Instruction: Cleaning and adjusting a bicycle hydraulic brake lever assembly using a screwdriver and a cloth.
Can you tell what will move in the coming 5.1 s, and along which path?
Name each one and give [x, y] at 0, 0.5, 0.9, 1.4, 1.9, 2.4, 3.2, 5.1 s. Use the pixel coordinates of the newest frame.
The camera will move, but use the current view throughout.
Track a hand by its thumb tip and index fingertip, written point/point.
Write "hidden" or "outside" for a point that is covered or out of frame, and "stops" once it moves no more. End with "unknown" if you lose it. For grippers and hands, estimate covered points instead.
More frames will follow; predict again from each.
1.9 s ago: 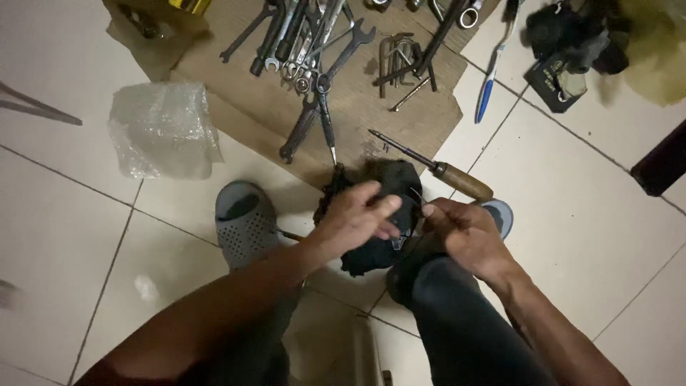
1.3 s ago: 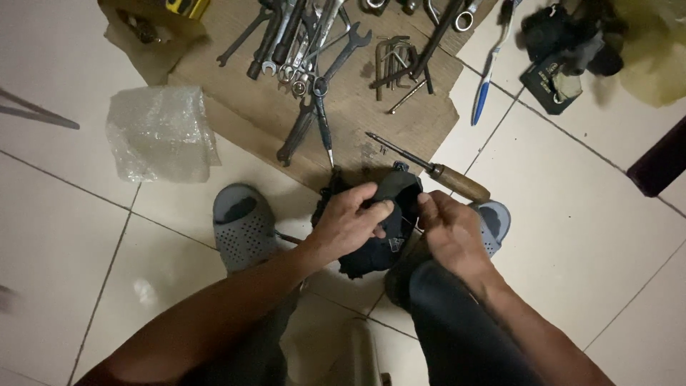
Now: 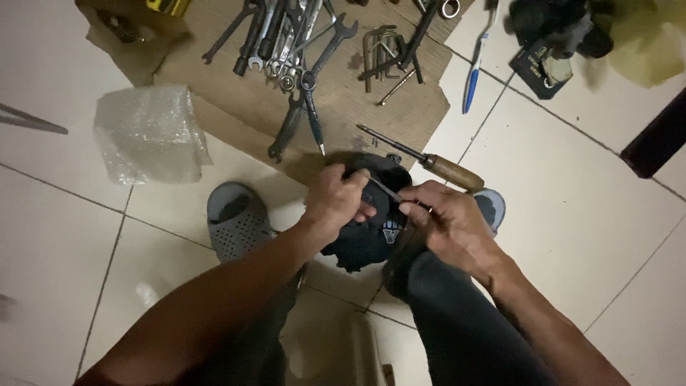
black cloth rag: [369, 225] [357, 204] [365, 211] [368, 206] [362, 214] stops
hydraulic brake lever assembly: hidden [307, 244] [309, 242] [311, 239] [312, 243] [325, 205] [320, 195] [346, 192]
metal tweezers: [392, 194] [415, 192] [409, 183] [402, 187] [402, 191] [408, 186] [389, 191] [400, 185]
left hand: [364, 170]/[353, 175] [361, 161]/[353, 147] [378, 190]/[359, 184] [372, 168]/[370, 165] [388, 180]/[387, 167] [350, 233]/[311, 171] [335, 225]/[312, 186] [343, 199]/[355, 192]
right hand: [396, 208]/[388, 196] [422, 194]/[412, 195] [416, 200]/[415, 194] [413, 197]/[410, 195] [411, 199]/[411, 198] [416, 197]/[417, 194] [399, 205]/[397, 203] [402, 202]/[398, 203]

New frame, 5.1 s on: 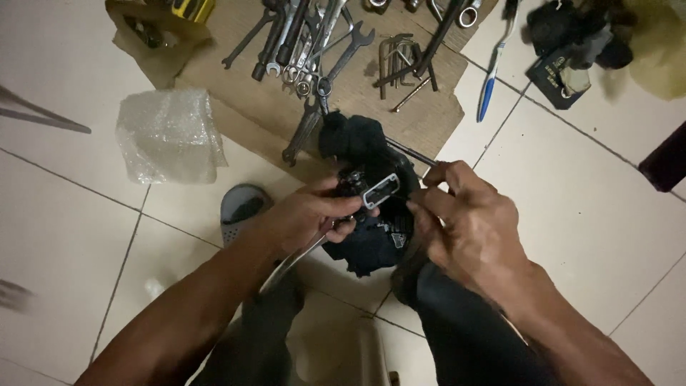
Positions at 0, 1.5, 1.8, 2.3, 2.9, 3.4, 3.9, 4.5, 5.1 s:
metal tweezers: [418, 193] [427, 198] [423, 195] [431, 193] [423, 193] [426, 189] [429, 188] [402, 205] [402, 203]
left hand: [359, 205]/[371, 198] [348, 173]/[375, 189] [350, 170]/[376, 189] [353, 174]/[378, 195] [357, 181]/[374, 201] [357, 183]/[375, 198] [354, 214]/[369, 205] [356, 227]/[356, 198] [359, 223]/[352, 171]
right hand: [418, 210]/[416, 210] [427, 208]/[424, 204] [427, 210]/[418, 205] [436, 221]/[433, 211] [421, 210]/[415, 212] [421, 212]/[415, 209] [425, 214]/[418, 210] [412, 216]/[404, 220] [410, 215]/[401, 210]

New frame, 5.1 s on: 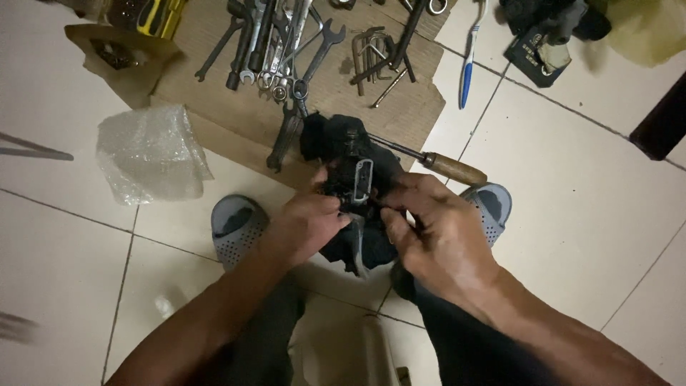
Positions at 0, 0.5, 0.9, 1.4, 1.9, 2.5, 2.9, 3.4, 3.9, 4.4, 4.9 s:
hydraulic brake lever assembly: [357, 193] [360, 193] [354, 197] [351, 204] [351, 200] [348, 195] [351, 199] [354, 200] [350, 202] [337, 185] [335, 185]
metal tweezers: [381, 202] [379, 200] [384, 191] [380, 194] [380, 192] [386, 195] [384, 191] [386, 191] [379, 186] [417, 160] [408, 168]
left hand: [349, 223]/[337, 172] [344, 225]/[337, 180] [335, 186]/[358, 196] [334, 184]/[351, 199] [324, 184]/[349, 195] [316, 187]/[348, 182] [331, 178]/[354, 195] [330, 183]/[355, 192] [339, 177]/[356, 191] [306, 171]/[346, 174] [326, 150]/[356, 174]
right hand: [390, 213]/[381, 208] [387, 211]/[377, 199] [412, 200]/[386, 196] [407, 196]/[383, 198] [404, 201]/[388, 198] [420, 203]/[391, 200] [404, 203]/[387, 199] [407, 202]/[386, 198] [406, 201]/[382, 196] [440, 196]/[416, 184] [436, 190]/[430, 179]

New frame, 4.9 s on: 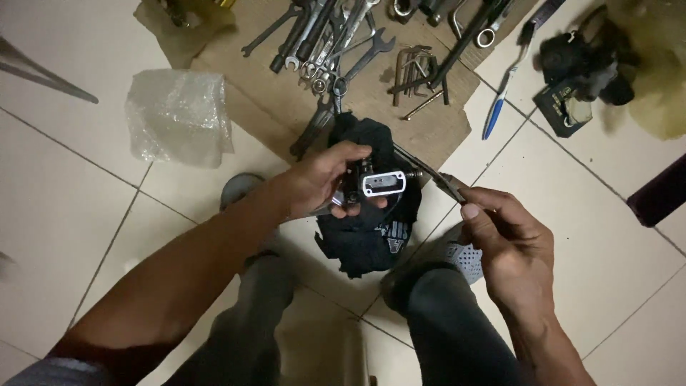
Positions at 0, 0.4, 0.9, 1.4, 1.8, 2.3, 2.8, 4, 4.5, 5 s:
hydraulic brake lever assembly: [367, 184] [365, 184] [364, 185] [369, 189] [369, 187] [371, 186] [368, 194] [374, 180] [373, 183] [347, 165]
metal tweezers: [442, 182] [440, 185] [422, 195] [399, 191] [411, 190] [410, 188] [405, 194] [406, 184] [412, 189] [439, 150]
left hand: [369, 149]/[386, 179] [369, 146]/[377, 177] [368, 148]/[376, 178] [372, 149]/[380, 182] [371, 150]/[379, 182] [372, 148]/[376, 182] [372, 160]/[375, 180] [376, 145]/[380, 174] [376, 148]/[380, 177] [335, 133]/[349, 158]
right hand: [465, 209]/[461, 197] [460, 209]/[456, 195] [432, 217]/[423, 207] [407, 204]/[395, 200] [422, 207]/[407, 197] [417, 201]/[407, 195] [410, 211]/[399, 208] [410, 203]/[399, 190] [415, 211]/[408, 211] [441, 164]/[435, 158]

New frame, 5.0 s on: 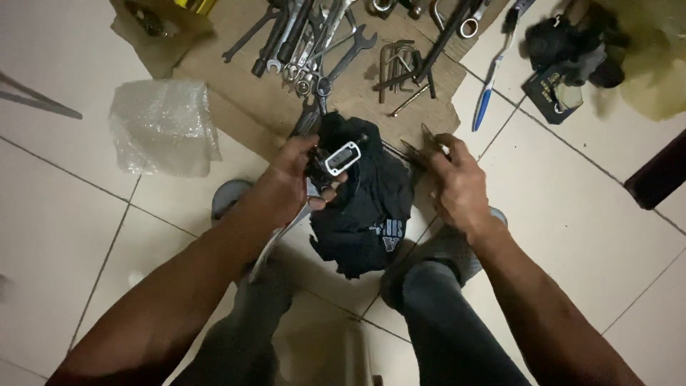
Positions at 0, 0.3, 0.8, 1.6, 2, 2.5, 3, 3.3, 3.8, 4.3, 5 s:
black cloth rag: [364, 204] [364, 204] [365, 205] [353, 213] [368, 222] [366, 215] [349, 226] [399, 261] [412, 272] [387, 236] [364, 217]
hydraulic brake lever assembly: [331, 167] [333, 161] [336, 165] [347, 167] [362, 183] [341, 164] [347, 173] [397, 205] [420, 220] [383, 184] [346, 162]
metal tweezers: [424, 146] [437, 140] [437, 140] [437, 140] [437, 140] [437, 140] [437, 140] [437, 140] [437, 140] [437, 140] [443, 135]
left hand: [317, 136]/[334, 160] [317, 129]/[341, 151] [321, 129]/[340, 157] [372, 204]/[371, 174] [367, 230]/[378, 186] [358, 197]/[361, 171] [356, 191]/[373, 197] [405, 219]/[411, 225] [421, 230]/[427, 241] [380, 212]/[390, 201] [347, 175]/[351, 172]
right hand: [429, 160]/[422, 154] [400, 181]/[415, 177] [410, 193]/[411, 186] [359, 248]/[360, 249] [390, 184]/[389, 186] [406, 207]/[407, 201] [356, 251]/[365, 230] [400, 298]/[413, 259] [435, 297]/[435, 282] [429, 224]/[430, 205] [445, 157]/[450, 142]

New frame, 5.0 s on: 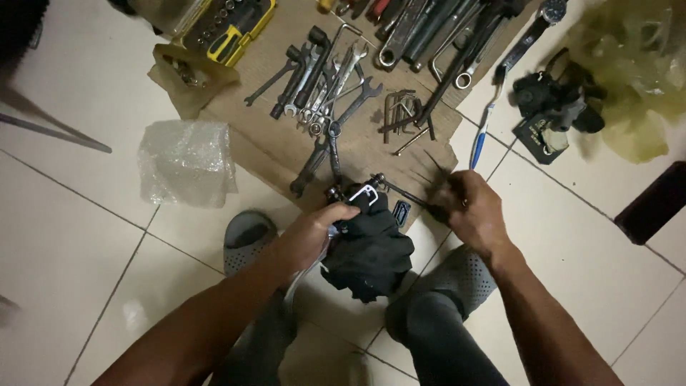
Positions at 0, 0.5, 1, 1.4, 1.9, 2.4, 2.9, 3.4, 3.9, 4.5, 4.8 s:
hydraulic brake lever assembly: [354, 198] [355, 197] [356, 200] [362, 205] [356, 202] [361, 204] [367, 211] [368, 214] [365, 206] [370, 212] [368, 213]
metal tweezers: [441, 176] [411, 225] [404, 225] [408, 222] [409, 223] [406, 222] [401, 227] [403, 228] [413, 217] [417, 221] [407, 226]
left hand: [355, 211]/[357, 207] [361, 215]/[357, 209] [371, 220]/[354, 213] [379, 230]/[359, 215] [380, 224]/[347, 201] [388, 229]/[362, 199] [361, 199]/[357, 203] [365, 200]/[361, 197] [359, 175]/[383, 197] [364, 183]/[381, 206] [360, 180]/[383, 207]
right hand: [443, 195]/[447, 182] [416, 236]/[414, 212] [406, 233]/[403, 220] [411, 232]/[407, 225] [413, 237]/[410, 232] [415, 235]/[406, 218] [409, 237]/[406, 235] [416, 239]/[406, 227] [423, 232]/[415, 221] [428, 242]/[420, 225] [413, 247]/[409, 237]

